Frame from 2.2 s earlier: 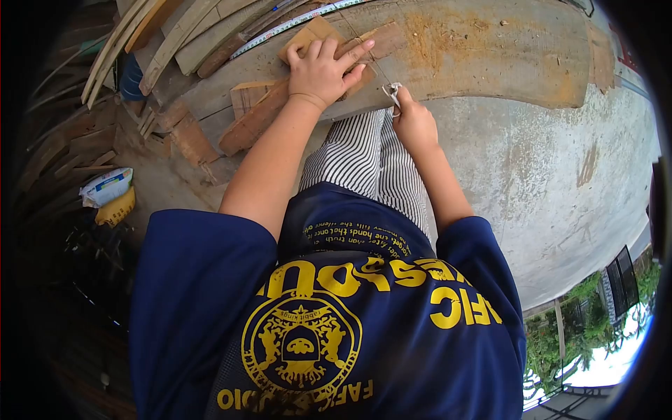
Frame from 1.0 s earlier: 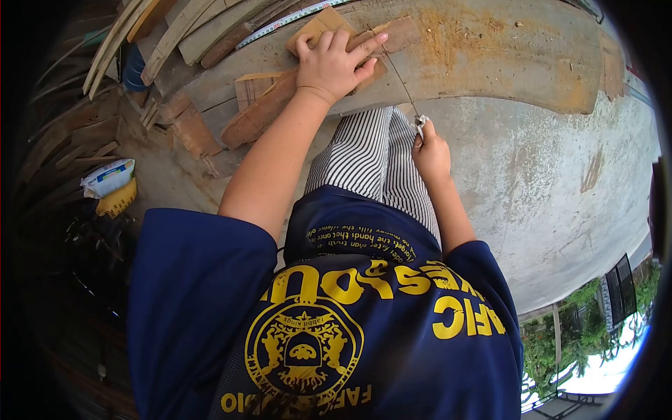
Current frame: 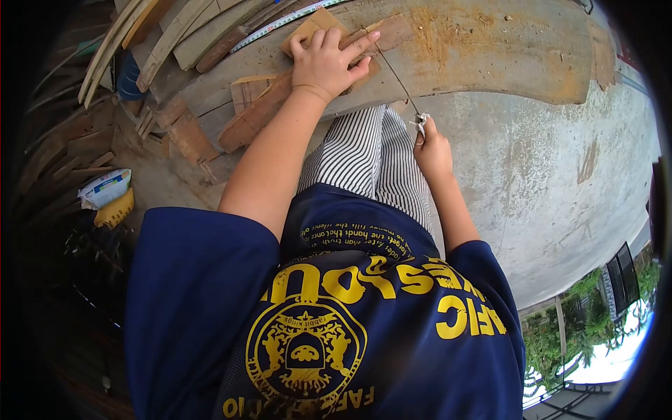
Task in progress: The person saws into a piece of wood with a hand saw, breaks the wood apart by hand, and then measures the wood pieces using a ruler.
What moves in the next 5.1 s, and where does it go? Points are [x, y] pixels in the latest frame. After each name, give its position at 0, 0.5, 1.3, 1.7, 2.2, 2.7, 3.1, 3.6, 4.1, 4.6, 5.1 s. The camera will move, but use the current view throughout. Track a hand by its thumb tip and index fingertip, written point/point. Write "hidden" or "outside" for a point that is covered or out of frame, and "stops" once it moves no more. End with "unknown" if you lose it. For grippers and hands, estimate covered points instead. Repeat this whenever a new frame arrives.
hand saw with cloth-wrapped handle: [405, 91] [390, 68] [399, 76] [381, 52] [400, 82] [383, 51] [405, 87] [404, 82] [406, 90] [403, 84] [401, 86]
left hand: [365, 56]/[380, 35] [364, 58]/[379, 37] [365, 57]/[380, 37] [365, 56]/[380, 37] [365, 60]/[381, 39] [369, 60]/[383, 39] [366, 60]/[378, 41] [388, 186]/[373, 184] [390, 183]/[377, 178] [432, 391]/[443, 389] outside
right hand: [415, 124]/[418, 111] [404, 109]/[402, 88] [412, 115]/[413, 103] [398, 94]/[398, 80] [409, 117]/[410, 104] [397, 87]/[398, 77] [422, 134]/[424, 124] [424, 132]/[424, 118] [423, 140]/[422, 122] [419, 133]/[423, 124] [415, 134]/[419, 127]

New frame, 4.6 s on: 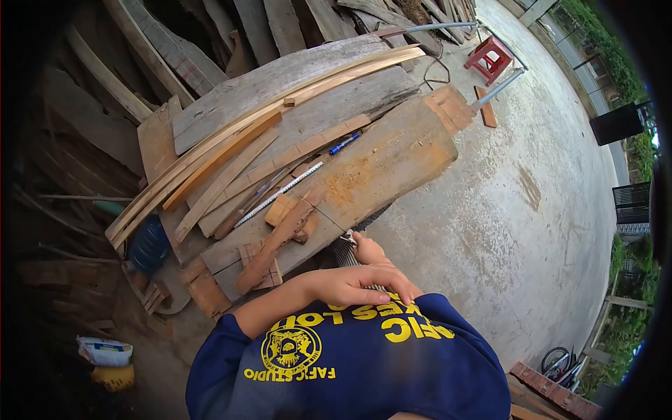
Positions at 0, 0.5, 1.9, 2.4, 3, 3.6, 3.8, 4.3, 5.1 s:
left hand: [390, 301]/[406, 305] [382, 415]/outside [278, 219]/[271, 203] stops
right hand: [355, 245]/[355, 239] [353, 247]/[353, 243] [346, 237]/[346, 232] [354, 246]/[355, 240] [528, 140]/[512, 127] [480, 84]/[452, 53] unknown

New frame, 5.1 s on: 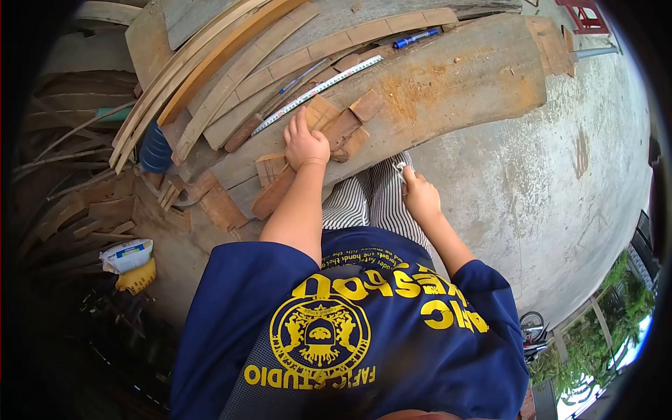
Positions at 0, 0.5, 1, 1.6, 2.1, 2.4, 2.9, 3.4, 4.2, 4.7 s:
hand saw with cloth-wrapped handle: [386, 153] [385, 144] [371, 135] [365, 128] [377, 138] [364, 126] [376, 137] [387, 145] [380, 141] [386, 147]
right hand: [403, 180]/[403, 169] [404, 174]/[404, 166] [393, 162]/[392, 153] [388, 159]/[389, 149] [398, 167]/[396, 157] [388, 156]/[386, 146] [397, 167]/[396, 157] [405, 175]/[404, 164] [399, 174]/[399, 164] [406, 183]/[406, 173]

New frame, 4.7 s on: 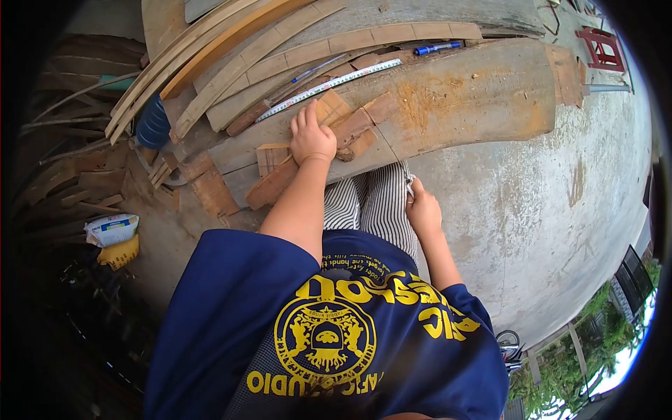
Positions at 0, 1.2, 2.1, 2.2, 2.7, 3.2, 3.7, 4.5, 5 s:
hand saw with cloth-wrapped handle: [394, 152] [387, 144] [393, 149] [377, 129] [385, 142] [409, 178] [431, 99] stops
right hand: [408, 191]/[410, 181] [407, 181]/[406, 168] [411, 188]/[411, 173] [398, 168]/[397, 155] [403, 178]/[402, 165] [426, 219]/[428, 207] [474, 143]/[485, 130] unknown

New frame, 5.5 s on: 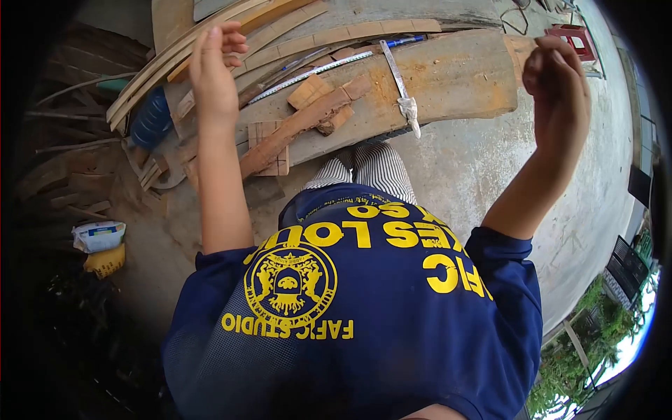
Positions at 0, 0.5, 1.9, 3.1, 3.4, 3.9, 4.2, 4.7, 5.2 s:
long reddish-brown wood piece: [294, 126] [292, 122] [294, 120] [297, 125] [317, 133] [327, 172] [312, 178] [284, 174] [289, 193]
short wood offcut: hidden hidden hidden hidden hidden [384, 139] [381, 153] [369, 157] [401, 222]
left hand: [207, 45]/[233, 36] [285, 102]/[280, 103] [286, 106]/[287, 113] [296, 109]/[290, 114] [324, 150]/[307, 133] [325, 185]/[308, 159] [332, 186]/[306, 161] [305, 183]/[277, 157] [289, 170]/[266, 168]
right hand: [555, 69]/[531, 46] [360, 66]/[364, 70] [358, 66]/[360, 79] [361, 69]/[364, 82] [384, 68]/[385, 86] [361, 88]/[366, 127] [365, 92]/[365, 127] [395, 100]/[376, 125] [455, 223]/[429, 205]

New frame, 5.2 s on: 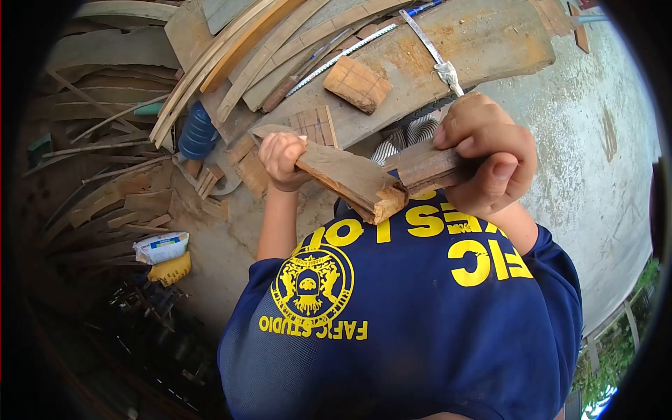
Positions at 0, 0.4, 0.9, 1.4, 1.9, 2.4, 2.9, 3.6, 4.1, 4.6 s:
long reddish-brown wood piece: [331, 170] [337, 166] [354, 162] [362, 169] [359, 173] [329, 186] [322, 161] [326, 166] [329, 180] [321, 140]
short wood offcut: [436, 167] [480, 208] [500, 210] [511, 218] [496, 196] [470, 229] [454, 147] [458, 102] [444, 68] [424, 63]
left hand: [327, 147]/[302, 147] [301, 138]/[293, 148] [339, 136]/[313, 148] [340, 138]/[314, 154] [334, 162]/[321, 164] [304, 143]/[277, 179] [304, 158]/[294, 153] [340, 170]/[324, 156] [346, 182]/[329, 173] [342, 141]/[321, 128]
right hand: [501, 159]/[467, 143] [524, 280]/[528, 241] [527, 255]/[547, 249] [539, 249]/[563, 261] [524, 207]/[535, 211] [469, 285]/[493, 265] [467, 117]/[466, 114] [464, 97]/[456, 91] [458, 78]/[448, 76] [458, 108]/[463, 129]

